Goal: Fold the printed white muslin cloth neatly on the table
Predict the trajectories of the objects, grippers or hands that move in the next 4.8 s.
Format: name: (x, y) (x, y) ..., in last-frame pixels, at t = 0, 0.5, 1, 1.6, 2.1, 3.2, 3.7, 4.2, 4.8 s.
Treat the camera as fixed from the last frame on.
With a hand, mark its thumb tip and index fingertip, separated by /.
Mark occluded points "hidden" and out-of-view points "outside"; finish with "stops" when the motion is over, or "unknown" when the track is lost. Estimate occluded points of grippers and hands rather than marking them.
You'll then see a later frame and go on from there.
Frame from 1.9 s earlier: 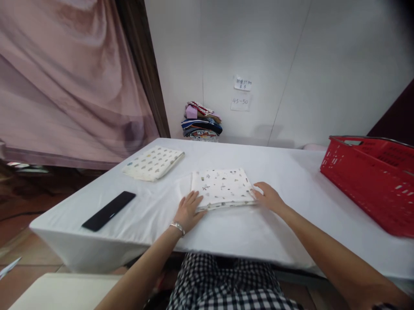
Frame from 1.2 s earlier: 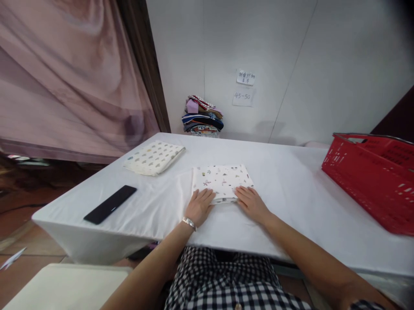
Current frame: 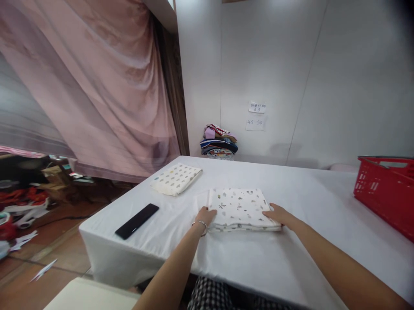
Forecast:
white muslin cloth with small mixed prints: (241, 208) (239, 208) (239, 208) (248, 211) (244, 213) (246, 215) (245, 215) (234, 197) (234, 191)
left hand: (215, 211)/(209, 209) (217, 208)/(215, 207) (214, 210)/(209, 206) (229, 207)/(223, 194) (240, 210)/(233, 200) (228, 199)/(225, 189) (227, 199)/(225, 190) (219, 188)/(215, 183) (233, 213)/(234, 207)
right hand: (263, 211)/(268, 203) (264, 209)/(269, 203) (265, 209)/(271, 205) (262, 203)/(263, 192) unknown

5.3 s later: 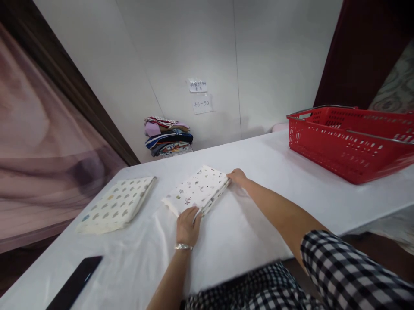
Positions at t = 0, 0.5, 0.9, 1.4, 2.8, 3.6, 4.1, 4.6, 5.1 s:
white muslin cloth with small mixed prints: (197, 190) (197, 190) (198, 190) (200, 192) (216, 193) (213, 195) (214, 193) stops
left hand: (200, 214)/(201, 209) (202, 216)/(201, 208) (203, 217)/(203, 207) (203, 219)/(205, 210) (196, 221)/(189, 215) (197, 225)/(194, 223) (200, 228)/(197, 218) (198, 227)/(193, 216) (201, 217)/(192, 217)
right hand: (228, 176)/(230, 176) (230, 179)/(232, 179) (229, 177)/(230, 176) (229, 180)/(230, 182) (240, 181)/(241, 179) (244, 182)/(243, 176) (216, 214)/(209, 213) (202, 222)/(198, 219) (205, 216)/(199, 214)

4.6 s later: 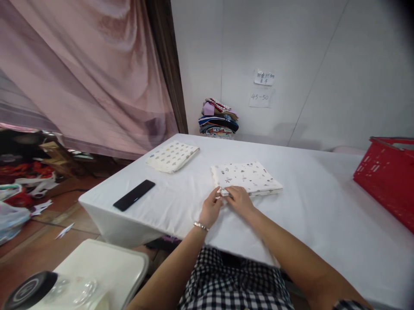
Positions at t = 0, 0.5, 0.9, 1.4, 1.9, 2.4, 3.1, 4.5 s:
left hand: (221, 199)/(220, 189) (225, 193)/(217, 190) (225, 197)/(224, 199) (221, 190)/(220, 191) (214, 176)/(215, 174) (214, 173)/(213, 172) (230, 184)/(231, 180) (218, 191)/(225, 185)
right hand: (226, 197)/(223, 193) (231, 193)/(226, 189) (231, 199)/(225, 192) (230, 200)/(227, 190) (230, 201)/(225, 191) (228, 201)/(223, 193) (226, 203)/(222, 195) (263, 192)/(267, 194)

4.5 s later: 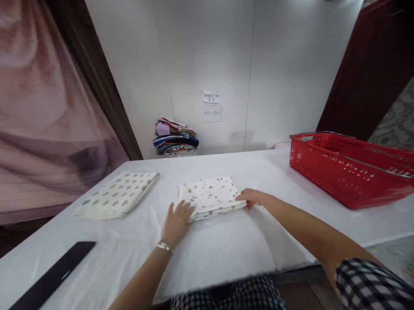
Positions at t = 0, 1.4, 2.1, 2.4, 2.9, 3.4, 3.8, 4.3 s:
left hand: (189, 219)/(196, 208) (206, 230)/(211, 218) (226, 230)/(228, 228) (224, 228)/(227, 229) (227, 233)/(229, 228) (228, 236)/(230, 228) (229, 235)/(228, 224) (219, 228)/(221, 216)
right hand: (234, 202)/(238, 203) (243, 196)/(239, 193) (243, 198)/(238, 194) (244, 199)/(238, 193) (243, 196)/(238, 194) (231, 201)/(226, 193) (230, 210)/(227, 201) (217, 225)/(214, 213)

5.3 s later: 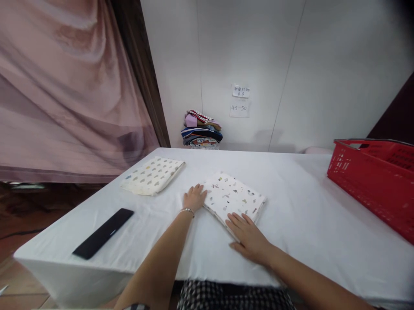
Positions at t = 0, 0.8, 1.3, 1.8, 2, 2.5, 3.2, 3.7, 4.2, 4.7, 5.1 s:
white muslin cloth with small mixed prints: (233, 200) (231, 203) (226, 205) (224, 205) (225, 208) (223, 207) (227, 198) (232, 205) (231, 203) stops
left hand: (207, 192)/(205, 187) (204, 192)/(200, 184) (198, 192)/(195, 188) unknown
right hand: (233, 245)/(225, 223) (256, 200)/(256, 190) (254, 201)/(252, 191) (245, 243)/(233, 227) (243, 240)/(229, 222) (246, 235)/(228, 217) (271, 205)/(250, 189) (257, 178)/(252, 169) (250, 184)/(253, 178) (254, 180)/(258, 175) (261, 188)/(259, 185)

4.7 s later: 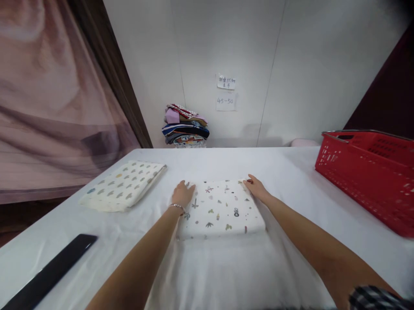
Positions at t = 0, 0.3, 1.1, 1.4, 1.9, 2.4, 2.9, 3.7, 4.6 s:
left hand: (194, 185)/(186, 181) (211, 203)/(206, 191) (211, 203)/(206, 191) (211, 203)/(206, 191) (211, 202)/(206, 191) (220, 212)/(213, 199) (236, 208)/(230, 196) (252, 213)/(248, 201) (210, 212)/(204, 202)
right hand: (245, 181)/(248, 175) (253, 190)/(250, 186) (246, 180)/(246, 181) (246, 181)/(246, 181) (230, 234)/(229, 212) (250, 210)/(244, 203) (258, 205)/(254, 201) (254, 208)/(253, 197) (247, 212)/(241, 200)

